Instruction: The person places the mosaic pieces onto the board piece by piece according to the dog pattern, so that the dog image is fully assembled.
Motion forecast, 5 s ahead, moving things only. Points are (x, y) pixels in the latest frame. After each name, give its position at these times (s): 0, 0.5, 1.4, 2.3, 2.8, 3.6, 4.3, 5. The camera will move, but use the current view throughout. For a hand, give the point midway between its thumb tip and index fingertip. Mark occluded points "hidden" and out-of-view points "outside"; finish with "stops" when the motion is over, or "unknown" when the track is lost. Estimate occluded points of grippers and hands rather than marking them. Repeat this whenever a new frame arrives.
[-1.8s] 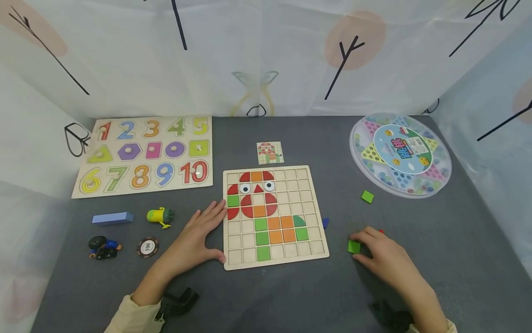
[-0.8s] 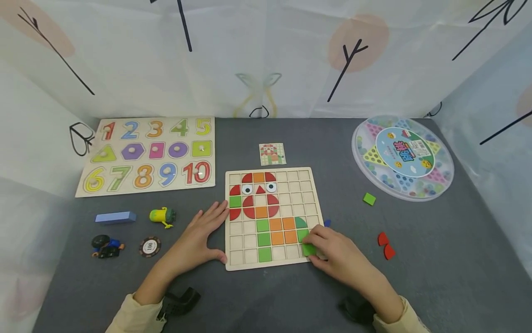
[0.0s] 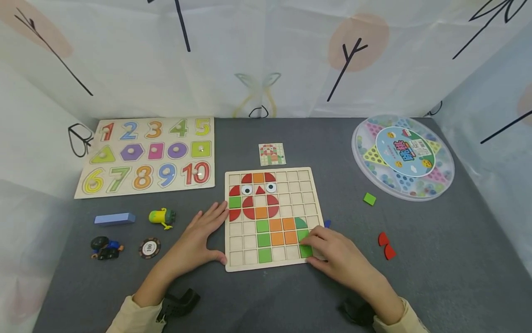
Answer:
red quarter-circle tile: (383, 239) (383, 239) (376, 236) (357, 230) (355, 229) (287, 185) (283, 189) (283, 189)
right hand: (301, 253) (369, 220) (369, 239) (354, 237) (346, 230) (279, 189) (286, 187) (379, 249)

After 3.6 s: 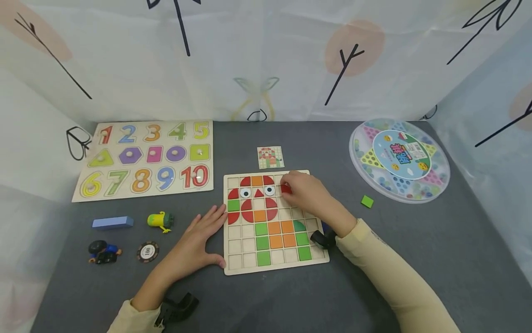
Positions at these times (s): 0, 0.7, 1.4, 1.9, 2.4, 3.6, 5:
green square tile: (367, 202) (367, 202) (367, 202) (367, 202) (367, 202) (367, 202) (287, 200)
red quarter-circle tile: hidden hidden (387, 252) (364, 243) (345, 232) (341, 226) hidden
right hand: (278, 191) (284, 190) (377, 250) (362, 244) (342, 236) (335, 230) (284, 201)

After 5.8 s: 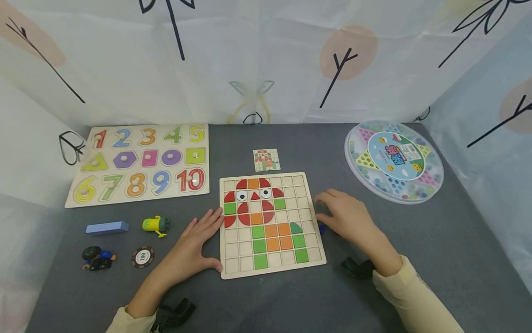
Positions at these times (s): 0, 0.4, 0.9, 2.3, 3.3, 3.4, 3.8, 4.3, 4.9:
red quarter-circle tile: hidden (339, 229) (333, 226) (282, 214) stops
right hand: (311, 212) (338, 235) (329, 231) (280, 218) (317, 229) (321, 230) (325, 227) (321, 237) (322, 234)

